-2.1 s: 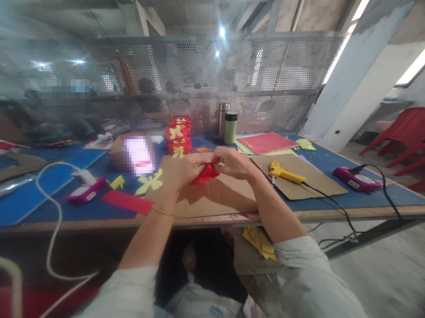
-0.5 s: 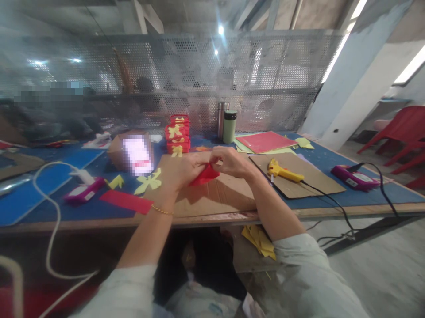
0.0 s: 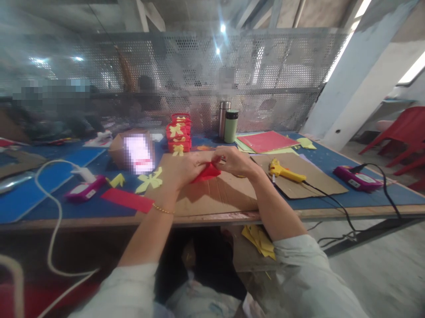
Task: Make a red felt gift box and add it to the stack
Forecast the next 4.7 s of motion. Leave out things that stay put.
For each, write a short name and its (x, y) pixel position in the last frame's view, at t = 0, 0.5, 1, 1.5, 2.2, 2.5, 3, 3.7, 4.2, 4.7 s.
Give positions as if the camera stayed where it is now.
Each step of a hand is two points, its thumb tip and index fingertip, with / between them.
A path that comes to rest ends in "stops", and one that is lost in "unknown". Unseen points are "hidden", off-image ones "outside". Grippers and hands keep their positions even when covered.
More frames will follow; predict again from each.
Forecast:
folded red felt box: (208, 171) (207, 174) (207, 173) (208, 172) (208, 158) (210, 150) (209, 144) (209, 152) (211, 147) (217, 141)
right hand: (218, 164)/(214, 167) (218, 165)/(214, 167) (218, 164)/(214, 167) (215, 164)/(215, 167) (212, 146)/(211, 160) (212, 151)/(213, 153) (213, 147)/(215, 149) (214, 148)/(216, 150) (216, 145)/(217, 144) (221, 141)/(225, 141)

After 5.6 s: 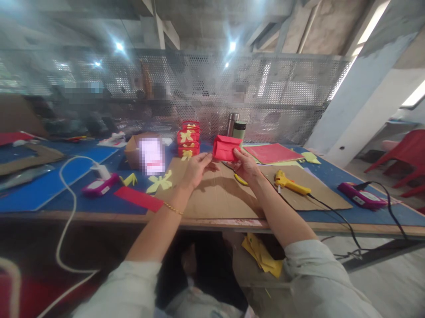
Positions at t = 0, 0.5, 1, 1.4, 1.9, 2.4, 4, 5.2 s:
folded red felt box: (226, 148) (226, 150) (227, 150) (226, 152) (224, 153) (224, 154) (214, 154) (213, 172)
left hand: (216, 154)/(215, 159) (215, 157)/(212, 160) (217, 155)/(215, 159) (219, 159)/(216, 161) (217, 155)/(212, 160) (216, 154)/(212, 161) (214, 163)/(209, 159) (205, 175)/(201, 164)
right hand: (230, 150)/(231, 149) (229, 149)/(231, 149) (229, 149)/(231, 150) (227, 150)/(228, 150) (226, 152)/(226, 151) (227, 152)/(226, 152) (219, 160)/(222, 164) (215, 177)/(217, 166)

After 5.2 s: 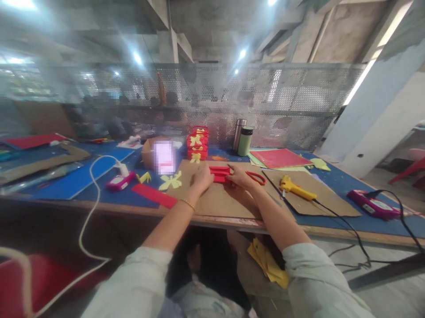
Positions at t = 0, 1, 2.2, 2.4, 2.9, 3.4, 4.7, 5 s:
red felt strip: (154, 196) (153, 198) (207, 198) (208, 195) (205, 196) (217, 199) stops
left hand: (212, 176)/(209, 166) (164, 221)/(169, 200) (220, 199)/(218, 204) (225, 197)/(225, 201) (225, 196)/(226, 195) (197, 194)/(199, 200) (205, 195)/(203, 199) (207, 193)/(203, 198)
right hand: (222, 179)/(224, 169) (228, 170)/(230, 177) (227, 167)/(230, 173) (225, 167)/(230, 174) (229, 195)/(227, 198) (233, 199)/(233, 204) (227, 196)/(229, 200) (227, 194)/(233, 199)

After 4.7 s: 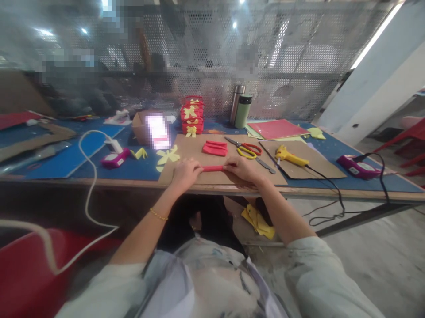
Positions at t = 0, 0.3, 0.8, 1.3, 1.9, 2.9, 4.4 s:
right hand: (223, 167)/(225, 172) (223, 166)/(229, 170) (224, 168)/(227, 169) (224, 168)/(226, 169) (228, 167)/(231, 168) (234, 164)/(232, 167) (224, 176)/(225, 179)

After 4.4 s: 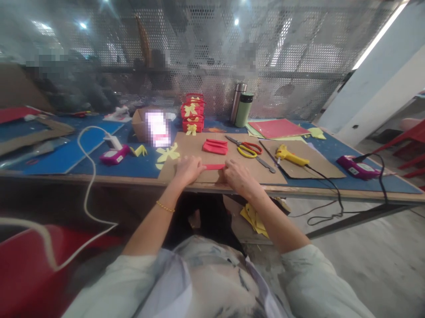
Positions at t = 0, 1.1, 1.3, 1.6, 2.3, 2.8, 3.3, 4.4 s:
left hand: (205, 166)/(199, 171) (190, 165)/(191, 170) (189, 165)/(189, 170) (189, 166)/(185, 172) (190, 167)/(186, 168) (186, 172)/(192, 177) (188, 178)/(195, 173) (190, 176)/(199, 170)
right hand: (224, 174)/(224, 178) (221, 174)/(215, 170) stops

